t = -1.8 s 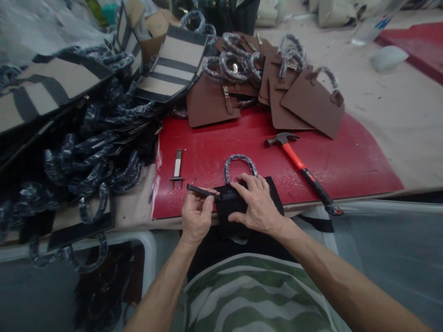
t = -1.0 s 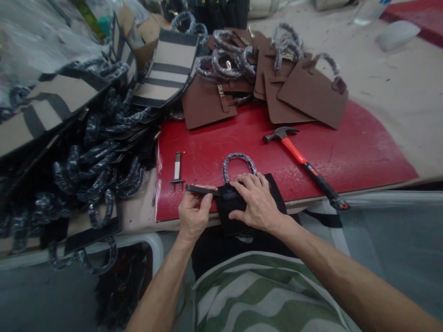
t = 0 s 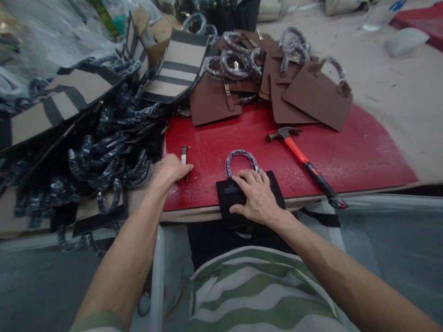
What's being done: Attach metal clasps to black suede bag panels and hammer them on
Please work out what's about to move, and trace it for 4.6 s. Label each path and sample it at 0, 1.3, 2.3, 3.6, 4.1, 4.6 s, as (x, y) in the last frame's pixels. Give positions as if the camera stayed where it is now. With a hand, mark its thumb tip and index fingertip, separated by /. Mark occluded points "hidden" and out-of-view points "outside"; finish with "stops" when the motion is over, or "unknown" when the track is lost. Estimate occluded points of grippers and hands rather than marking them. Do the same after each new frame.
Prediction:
two-pronged steel punch: (184, 161) (210, 180) (213, 189) (208, 186) (205, 187) (209, 192)
left hand: (192, 167)/(183, 171) (219, 188)/(222, 183) (221, 191)/(223, 188) (218, 191)/(221, 188) (217, 192)/(220, 189) (220, 194)/(223, 192)

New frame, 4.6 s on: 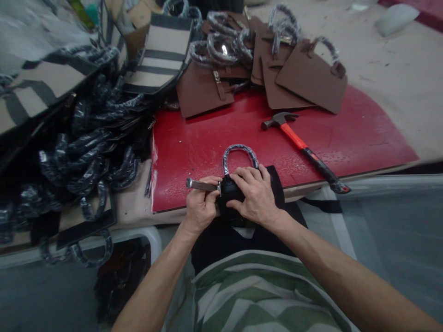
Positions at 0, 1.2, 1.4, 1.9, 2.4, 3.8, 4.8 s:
orange-handled claw hammer: (305, 149) (313, 166) (376, 117) (297, 215) (313, 184) (294, 193) (298, 160)
two-pronged steel punch: (204, 185) (222, 182) (222, 181) (224, 184) (218, 183) (225, 182) (209, 180)
left hand: (217, 188)/(219, 185) (222, 190)/(228, 185) (223, 191)/(228, 187) (226, 190)/(231, 186) (225, 192)/(229, 184) (225, 190)/(229, 186) (222, 186)/(222, 181)
right hand: (227, 200)/(230, 176) (305, 162)/(310, 167) (355, 170)/(356, 186) (341, 227)/(349, 244) (330, 199)/(339, 210) (321, 205)/(332, 218) (267, 195)/(269, 167)

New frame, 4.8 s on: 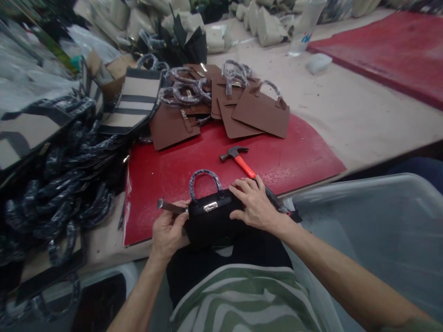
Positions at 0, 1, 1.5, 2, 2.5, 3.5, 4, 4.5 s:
orange-handled claw hammer: (254, 178) (254, 178) (254, 178) (254, 178) (254, 178) (250, 187) (314, 171) (283, 175)
two-pronged steel punch: (173, 207) (206, 196) (209, 196) (211, 195) (214, 197) (222, 196) (227, 193) (226, 195)
left hand: (185, 212)/(186, 206) (220, 198)/(219, 192) (220, 200)/(219, 195) (223, 199)/(222, 194) (224, 200)/(224, 195) (226, 200)/(229, 194) (228, 200)/(231, 197) (227, 200)/(230, 198)
right hand: (230, 214)/(229, 188) (228, 213)/(226, 190) (227, 213)/(227, 189) (228, 214)/(228, 189) (230, 213)/(229, 189) (251, 197)/(250, 190) (298, 186)/(304, 197) unknown

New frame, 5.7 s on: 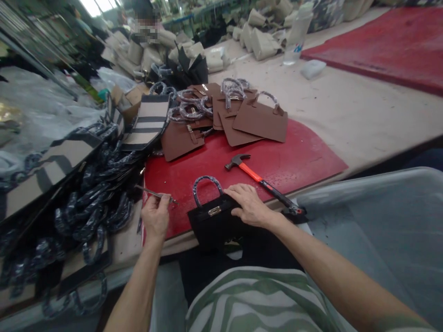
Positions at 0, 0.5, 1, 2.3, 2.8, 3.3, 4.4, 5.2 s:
black bag panel with wrapped handle: (219, 219) (218, 218) (229, 247) (228, 261) (223, 266) (210, 263) (224, 255) (240, 256)
two-pronged steel punch: (158, 195) (167, 194) stops
left hand: (168, 194)/(169, 196) (167, 202)/(169, 202) (200, 265)/(207, 261) (197, 290)/(202, 292) (197, 294)/(196, 296) (183, 272)/(179, 254) (201, 293)/(211, 288) (243, 310)/(252, 304)
right hand: (234, 209)/(222, 192) (235, 209)/(228, 201) (249, 236)/(254, 243) (255, 261)/(260, 269) (253, 267)/(258, 277) (231, 265)/(234, 249) (254, 237)/(246, 237) (264, 236)/(265, 225)

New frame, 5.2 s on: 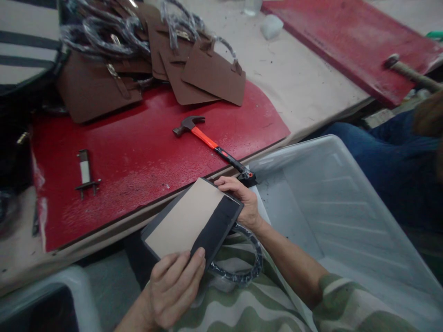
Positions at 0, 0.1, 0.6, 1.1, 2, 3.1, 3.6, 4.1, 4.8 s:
black bag panel with wrapped handle: (193, 227) (193, 226) (178, 207) (174, 192) (166, 194) (162, 195) stops
two-pronged steel punch: (85, 172) (85, 172) (85, 172) (85, 172) (85, 172) (83, 167) (50, 161) (141, 162) (157, 177)
left hand: (195, 279)/(205, 268) (194, 274)/(204, 266) (152, 220)/(131, 205) (176, 189)/(173, 169) (175, 189)/(165, 170) (90, 167)/(79, 178) (81, 160)/(79, 165) (158, 165)/(157, 162) (171, 176)/(169, 172)
right hand: (218, 202)/(220, 191) (217, 202)/(218, 190) (206, 191)/(207, 188) (193, 180)/(196, 162) (182, 192)/(179, 164) (185, 185)/(179, 163) (183, 191)/(178, 163) stops

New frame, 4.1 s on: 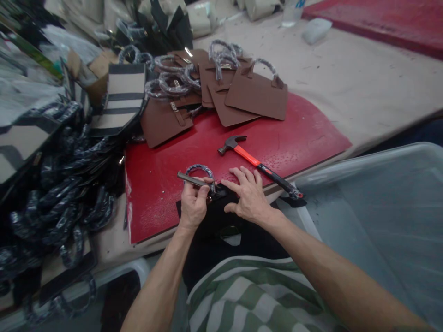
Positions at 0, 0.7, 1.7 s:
two-pronged steel punch: (195, 182) (208, 196) (213, 193)
left hand: (208, 185)/(207, 181) (219, 195)/(218, 192) (222, 194)/(224, 190)

